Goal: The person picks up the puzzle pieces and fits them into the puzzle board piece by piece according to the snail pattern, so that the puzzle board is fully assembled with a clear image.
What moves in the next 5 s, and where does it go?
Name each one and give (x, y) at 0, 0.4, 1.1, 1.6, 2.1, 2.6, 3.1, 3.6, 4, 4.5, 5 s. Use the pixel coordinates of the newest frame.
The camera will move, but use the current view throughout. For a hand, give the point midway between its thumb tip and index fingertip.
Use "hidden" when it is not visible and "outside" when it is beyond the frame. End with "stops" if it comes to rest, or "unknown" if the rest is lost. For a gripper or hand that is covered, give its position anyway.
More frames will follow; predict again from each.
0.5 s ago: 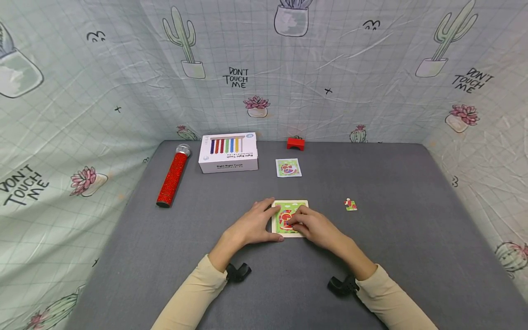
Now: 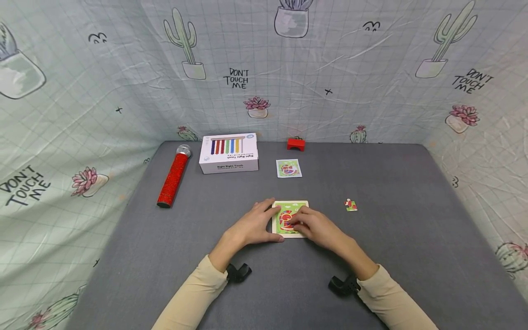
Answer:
green and red puzzle piece: (351, 205) (351, 205) (351, 205) (351, 205) (351, 204) (351, 204) (352, 203) (352, 203) (351, 203) (344, 203) (332, 206)
right hand: (290, 228) (296, 222) (318, 213) (332, 206) (340, 204) (346, 205) (347, 204) (347, 204) (349, 201) (345, 200) (333, 206)

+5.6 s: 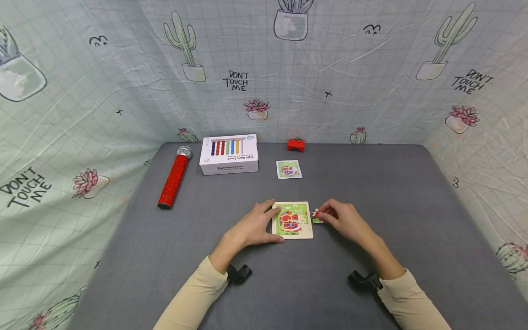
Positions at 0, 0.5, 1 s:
green and red puzzle piece: (318, 216) (308, 224) (304, 228)
right hand: (318, 216) (307, 224) (304, 228)

